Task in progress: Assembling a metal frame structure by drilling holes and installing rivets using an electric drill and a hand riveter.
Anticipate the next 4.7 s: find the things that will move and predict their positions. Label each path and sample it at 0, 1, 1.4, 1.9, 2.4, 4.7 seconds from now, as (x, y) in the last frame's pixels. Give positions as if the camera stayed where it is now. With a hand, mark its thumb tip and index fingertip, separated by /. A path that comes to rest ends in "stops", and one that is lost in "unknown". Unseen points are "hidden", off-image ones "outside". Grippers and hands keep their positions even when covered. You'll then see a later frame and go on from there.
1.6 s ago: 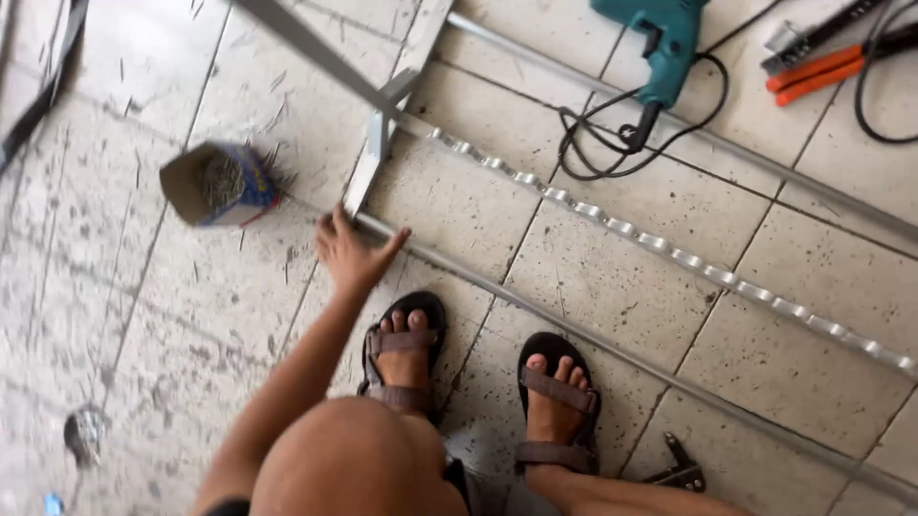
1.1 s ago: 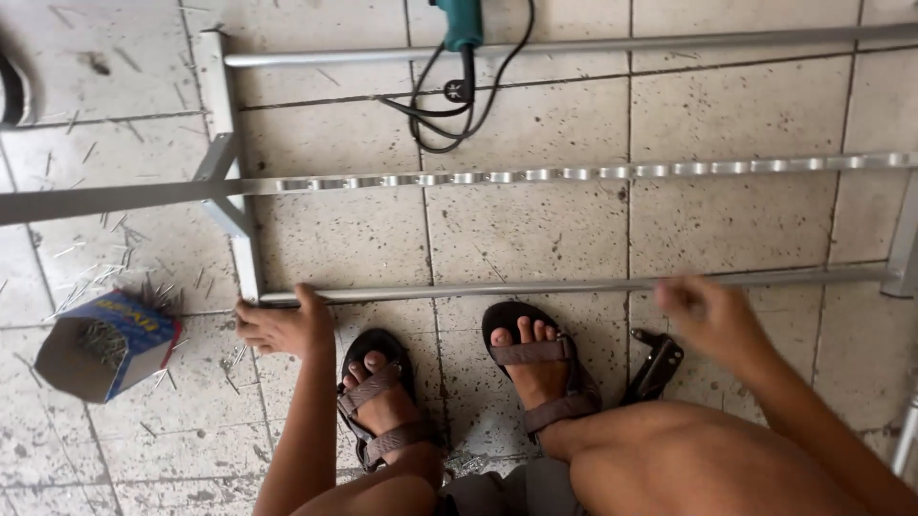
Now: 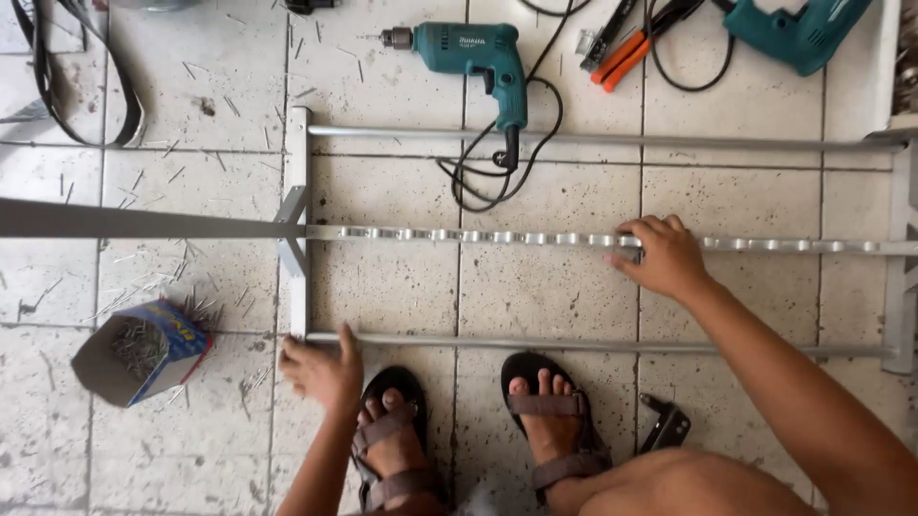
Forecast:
aluminium rack frame: (581, 239) (575, 243) (575, 243) (575, 243) (578, 268) (570, 249)
left hand: (346, 334)/(286, 341) (277, 310)/(216, 299) (400, 322)/(391, 301) (595, 233)/(599, 213) (681, 152)/(680, 145) (219, 347)/(169, 306)
right hand: (608, 262)/(618, 236) (496, 426)/(491, 423) (537, 375)/(533, 372) (866, 209)/(891, 193) (860, 235)/(906, 200) (551, 424)/(555, 428)

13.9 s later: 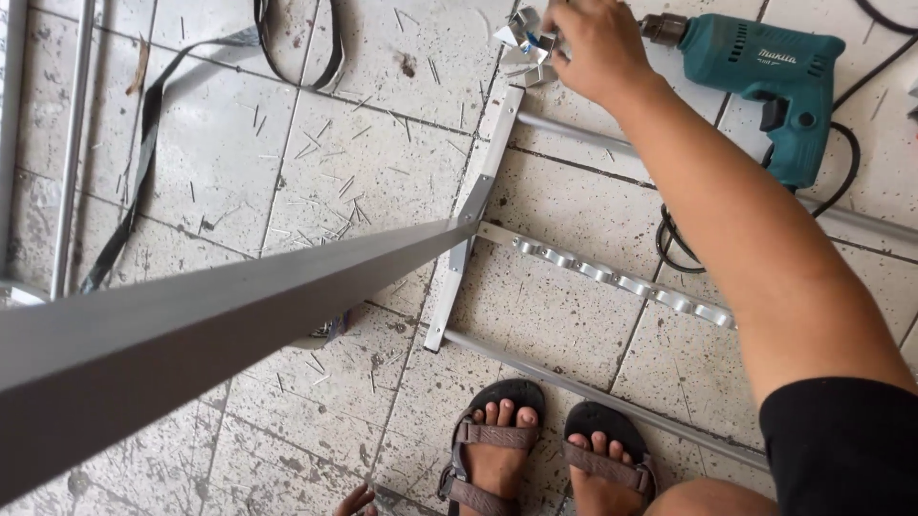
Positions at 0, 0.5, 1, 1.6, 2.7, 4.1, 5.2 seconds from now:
aluminium rack frame: (703, 310) (703, 310) (703, 310) (703, 310) (703, 310) (737, 324) (745, 332)
small metal bracket: (542, 43) (552, 54) (554, 66) (499, 232) (484, 220) stops
right hand: (551, 53)/(547, 31) (569, 75)/(561, 53) (555, 82)/(558, 62) (480, 244)/(487, 231) (481, 243)/(484, 212) (487, 238)/(487, 218) (491, 238)/(491, 222)

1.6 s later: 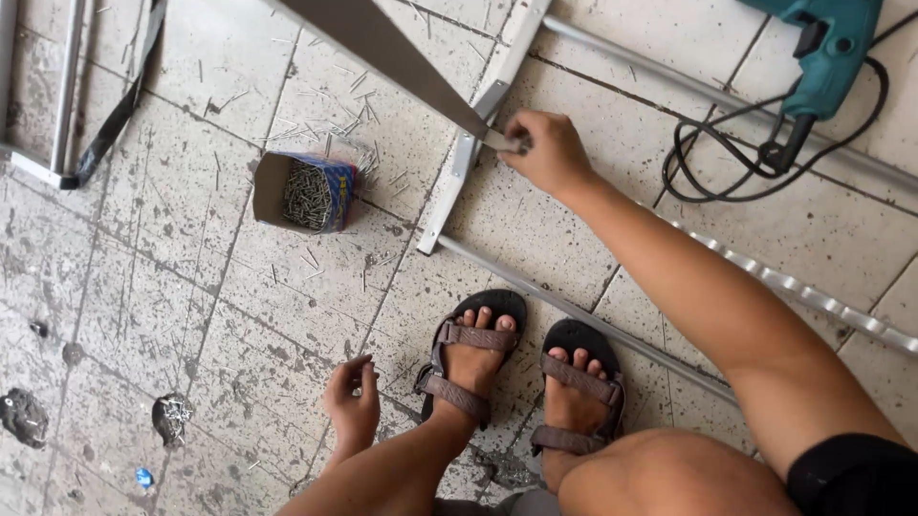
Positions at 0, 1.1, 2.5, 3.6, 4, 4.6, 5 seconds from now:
aluminium rack frame: (760, 269) (760, 269) (738, 253) (744, 266) (742, 258) stops
small metal bracket: (519, 143) (505, 131) (506, 133) (505, 134) (499, 130) (498, 125) hidden
left hand: (368, 370)/(372, 364) (379, 312)/(381, 304) (455, 206)/(458, 170) (458, 204)/(459, 162) (464, 206)/(459, 155) (510, 138)/(489, 125) (513, 130)/(493, 134)
right hand: (498, 155)/(507, 140) (498, 156)/(507, 122) (505, 153)/(508, 131) (509, 155)/(511, 137) (502, 145)/(499, 115) (504, 145)/(499, 108) (783, 42)/(792, 20)

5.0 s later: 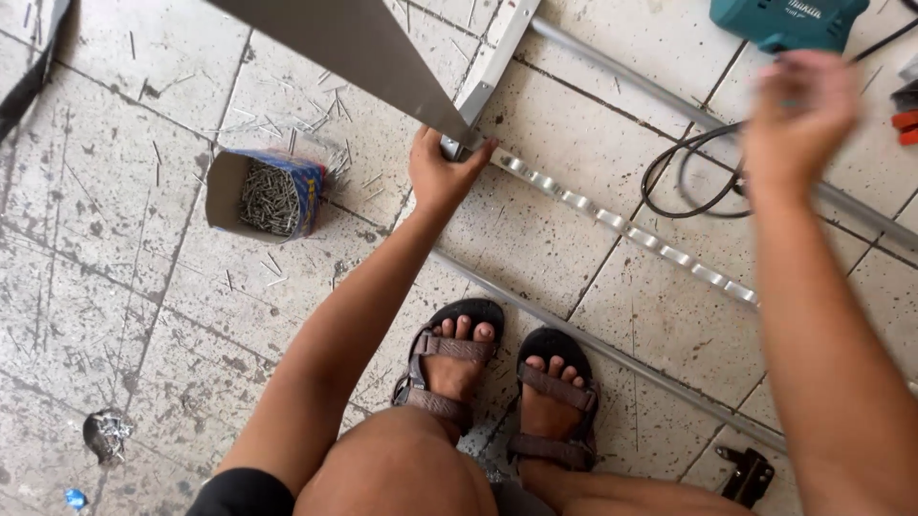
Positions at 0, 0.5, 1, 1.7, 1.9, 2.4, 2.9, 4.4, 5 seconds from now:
teal electric drill: (792, 17) (799, 50) (818, 88) (612, 248) (592, 231) (581, 224) (590, 202) (582, 226) (578, 214)
right hand: (769, 71)/(782, 53) (814, 39)/(845, 31) (844, 44)/(860, 42) (607, 304)/(648, 254) (592, 276)/(630, 234) (584, 273)/(619, 228) (591, 259)/(635, 201) (576, 260)/(605, 244) (581, 249)/(617, 228)

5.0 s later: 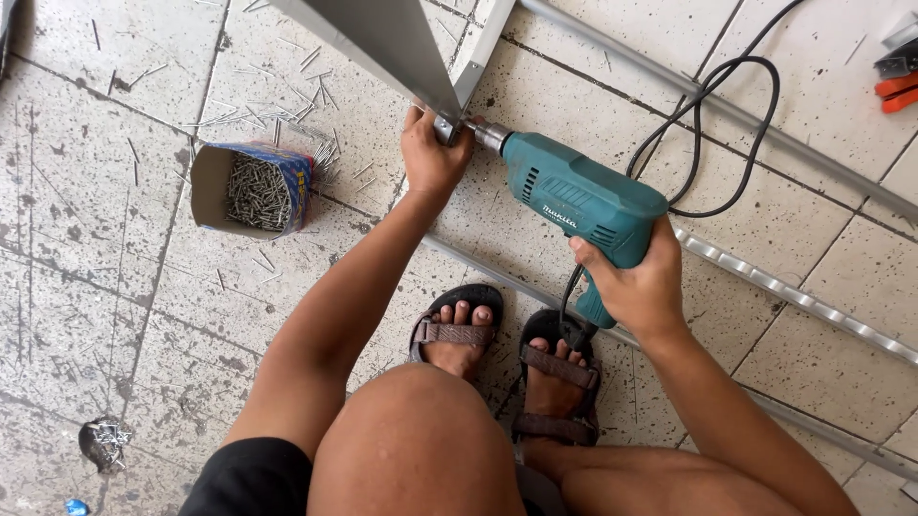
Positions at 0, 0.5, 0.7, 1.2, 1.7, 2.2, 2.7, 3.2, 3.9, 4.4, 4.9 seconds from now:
teal electric drill: (581, 198) (573, 196) (570, 192) (625, 216) (585, 201) (581, 204) (577, 204) (578, 210) (575, 214) (568, 224) (627, 244)
right hand: (582, 232)/(617, 210) (566, 241)/(612, 193) (570, 234)/(617, 184) (623, 267)/(663, 217) (601, 255)/(626, 189) (595, 253)/(621, 192) (593, 256)/(620, 188) (592, 261)/(617, 200) (588, 265)/(615, 206) (582, 273)/(609, 214) (627, 297)/(674, 244)

